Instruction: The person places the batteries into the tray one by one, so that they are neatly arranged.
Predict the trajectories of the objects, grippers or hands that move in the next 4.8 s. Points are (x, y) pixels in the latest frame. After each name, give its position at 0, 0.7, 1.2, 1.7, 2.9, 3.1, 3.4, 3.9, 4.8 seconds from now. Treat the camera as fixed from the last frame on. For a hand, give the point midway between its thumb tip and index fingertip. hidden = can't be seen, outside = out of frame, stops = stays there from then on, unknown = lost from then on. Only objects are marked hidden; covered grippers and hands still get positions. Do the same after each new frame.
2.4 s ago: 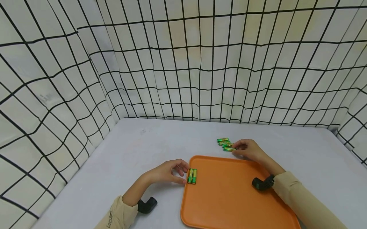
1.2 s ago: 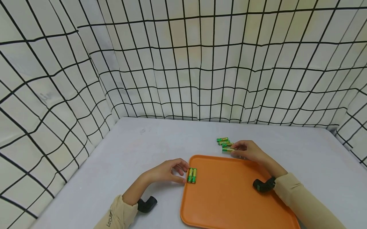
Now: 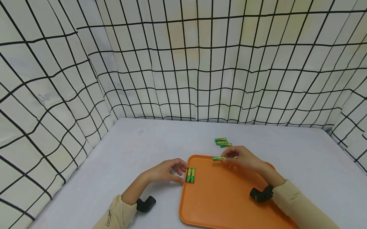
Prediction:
green and yellow battery: (219, 159) (212, 166) (207, 170) (204, 170) (202, 172) (202, 172) (202, 173) (202, 175) (197, 178)
right hand: (215, 159) (209, 165) (204, 169) (200, 170) (196, 170) (195, 171) (195, 173) (194, 175) (191, 175)

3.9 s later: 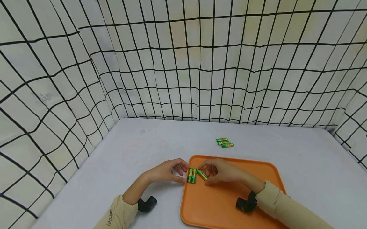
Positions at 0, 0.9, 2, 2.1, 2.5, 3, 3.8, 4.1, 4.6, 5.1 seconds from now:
right hand: (195, 176) (192, 175) (192, 174) (192, 173) (196, 168) (204, 158) (215, 149) (218, 144) (221, 145) (221, 146)

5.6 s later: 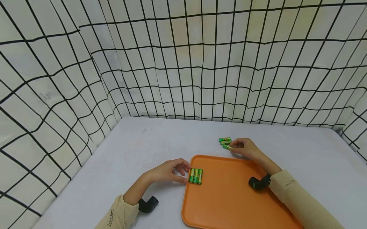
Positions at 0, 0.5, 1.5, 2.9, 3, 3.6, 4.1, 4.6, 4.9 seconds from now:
green and yellow battery: (228, 148) (228, 148) (226, 150) (213, 167) (212, 168) (209, 172) stops
right hand: (223, 148) (223, 148) (221, 150) (209, 166) (207, 167) (205, 172) (204, 173) (201, 173) (199, 174)

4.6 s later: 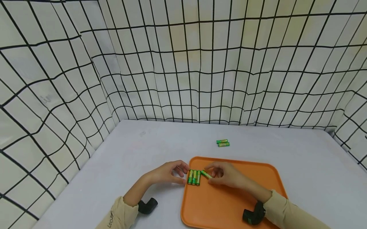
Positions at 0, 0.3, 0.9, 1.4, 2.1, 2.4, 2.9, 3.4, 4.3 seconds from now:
right hand: (200, 174) (198, 175) (197, 176) (197, 175) (196, 176) (195, 179) (195, 178) (197, 173) (207, 160)

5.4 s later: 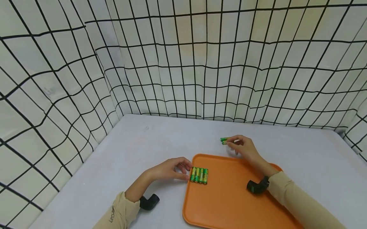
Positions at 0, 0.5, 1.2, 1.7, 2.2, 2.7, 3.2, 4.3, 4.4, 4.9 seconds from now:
green and yellow battery: (227, 142) (228, 142) (228, 143) (228, 144) (228, 145) (225, 146) (222, 152) (217, 170) stops
right hand: (220, 142) (223, 141) (222, 144) (223, 145) (223, 146) (220, 148) (217, 154) (212, 171) stops

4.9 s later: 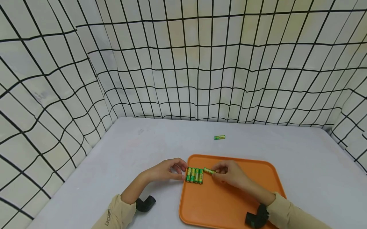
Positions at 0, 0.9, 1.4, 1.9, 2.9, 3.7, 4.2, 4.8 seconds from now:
green and yellow battery: (210, 171) (209, 173) (208, 174) (207, 175) stops
right hand: (205, 172) (202, 173) (201, 174) (199, 175) (197, 177) (196, 177) (197, 176) (198, 174)

